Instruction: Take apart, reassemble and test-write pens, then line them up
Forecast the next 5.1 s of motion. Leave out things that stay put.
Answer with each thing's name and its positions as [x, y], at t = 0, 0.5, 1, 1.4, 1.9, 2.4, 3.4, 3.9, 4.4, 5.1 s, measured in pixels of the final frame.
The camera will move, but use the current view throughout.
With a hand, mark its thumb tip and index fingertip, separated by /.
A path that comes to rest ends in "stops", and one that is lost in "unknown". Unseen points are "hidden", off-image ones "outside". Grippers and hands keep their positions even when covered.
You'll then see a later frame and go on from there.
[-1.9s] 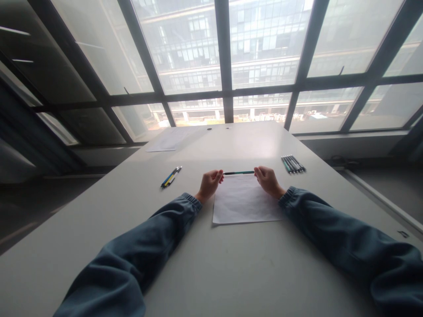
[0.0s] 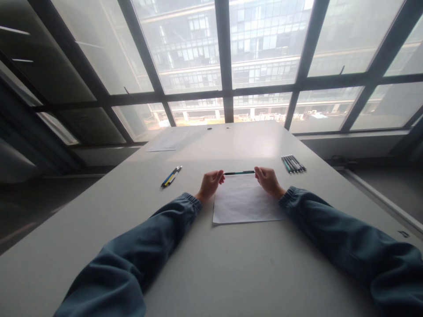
left hand: [224, 170]/[224, 181] [225, 172]/[225, 180] [227, 173]/[225, 175] [225, 172]/[225, 175] [223, 172]/[223, 180] [223, 171]/[220, 183] [221, 170]/[219, 185] [226, 172]/[224, 166] [225, 171]/[225, 172] [224, 171]/[224, 177]
right hand: [255, 167]/[258, 179] [255, 166]/[257, 178] [252, 169]/[251, 171] [251, 171]/[250, 174] [250, 172]/[251, 177] [250, 173]/[251, 178] [250, 174]/[249, 176] [252, 170]/[252, 172] stops

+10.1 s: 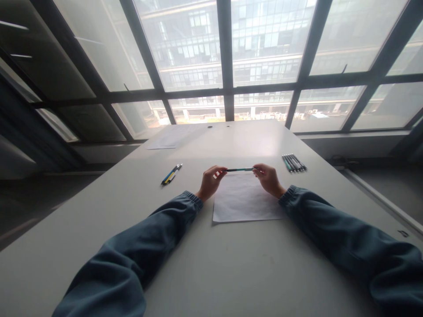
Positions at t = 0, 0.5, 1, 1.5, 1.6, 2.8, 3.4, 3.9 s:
small pen tip cone: hidden [224, 170] [222, 168] [220, 167] [222, 169] [224, 179] stops
left hand: [227, 172]/[227, 171] [225, 170]/[226, 174] [223, 170]/[225, 168] [221, 167]/[223, 167] [224, 170]/[224, 169] [225, 181]/[229, 177] [229, 177]/[230, 171] [227, 174]/[229, 172]

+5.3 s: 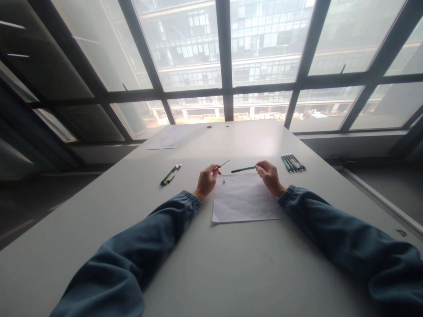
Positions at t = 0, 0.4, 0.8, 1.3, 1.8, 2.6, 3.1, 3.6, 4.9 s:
green and black pen barrel: hidden [239, 179] [238, 183] [234, 186] [234, 189] stops
thin pen ink refill: [222, 166] [224, 169] [225, 170] [225, 170] [225, 170] [237, 177] [236, 173] [244, 172] [238, 176]
left hand: [218, 169]/[221, 168] [221, 171]/[223, 171] [222, 171]/[224, 172] [222, 171]/[224, 172] [222, 171]/[224, 172] [230, 177]/[231, 177] [225, 171]/[226, 172] [223, 171]/[222, 172] [221, 177]/[223, 177]

